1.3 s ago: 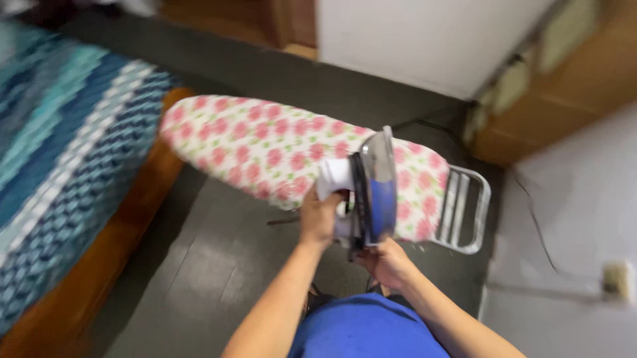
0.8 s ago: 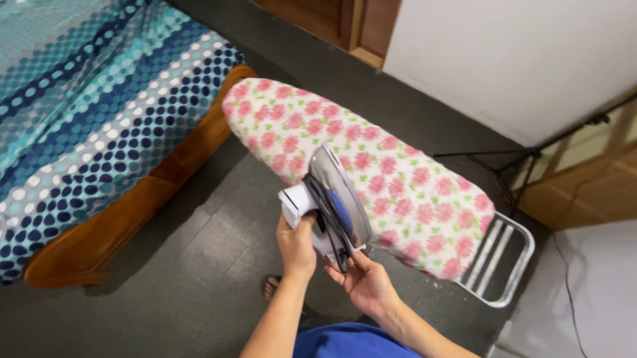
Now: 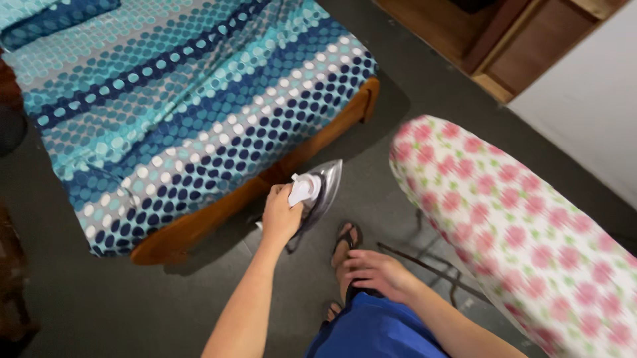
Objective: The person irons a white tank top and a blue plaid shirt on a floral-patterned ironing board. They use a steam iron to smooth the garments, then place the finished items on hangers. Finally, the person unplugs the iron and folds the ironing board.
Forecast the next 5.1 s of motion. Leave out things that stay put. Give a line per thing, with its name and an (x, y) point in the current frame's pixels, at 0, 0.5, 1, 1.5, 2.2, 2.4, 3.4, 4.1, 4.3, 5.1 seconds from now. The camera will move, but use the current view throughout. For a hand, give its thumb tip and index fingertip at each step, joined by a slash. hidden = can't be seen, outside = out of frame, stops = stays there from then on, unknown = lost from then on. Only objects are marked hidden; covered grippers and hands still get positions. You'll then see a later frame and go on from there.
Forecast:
blue and white steam iron: (307, 202) (249, 172) (275, 151) (273, 165) hidden hidden hidden hidden hidden hidden
floral ironing board: (532, 239) (532, 239) (532, 239) (532, 239) (538, 249) (536, 253) (533, 263) (601, 269) (579, 228) outside
left hand: (297, 200)/(296, 187) (229, 157)/(227, 147) (256, 134)/(258, 127) (286, 164)/(279, 157) (417, 147)/(407, 144) (417, 148)/(411, 155) (425, 178)/(425, 165) outside outside outside
right hand: (364, 255)/(351, 254) (377, 172)/(366, 182) (385, 137)/(390, 148) (497, 306)/(483, 309) outside/(611, 356) (629, 357)/(616, 357) outside/(613, 357) (551, 296)/(587, 282) (557, 263)/(590, 257) outside

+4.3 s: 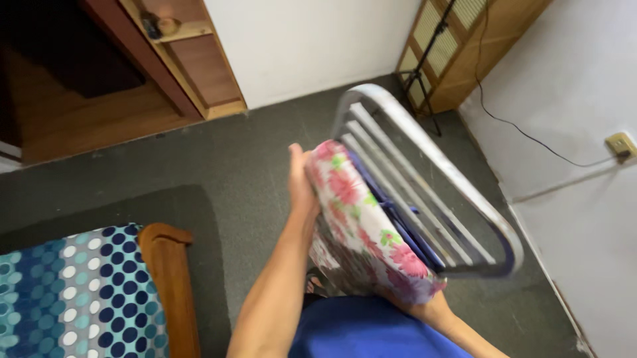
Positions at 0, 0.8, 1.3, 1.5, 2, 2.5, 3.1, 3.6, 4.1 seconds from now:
floral ironing board: (363, 224) (273, 39) (265, 38) (264, 34) (246, 25) stops
left hand: (291, 150)/(318, 160) (160, 8)/outside outside outside/(202, 6) (280, 134)/(261, 116) (314, 197)/(299, 177) (334, 179)/(317, 159) (446, 149)/(385, 100) outside
right hand: (380, 291)/(385, 259) (312, 16)/outside outside outside (329, 123)/(338, 107) (353, 189)/(357, 157) (372, 177)/(377, 143) (388, 183)/(394, 142) (502, 187)/(538, 113)

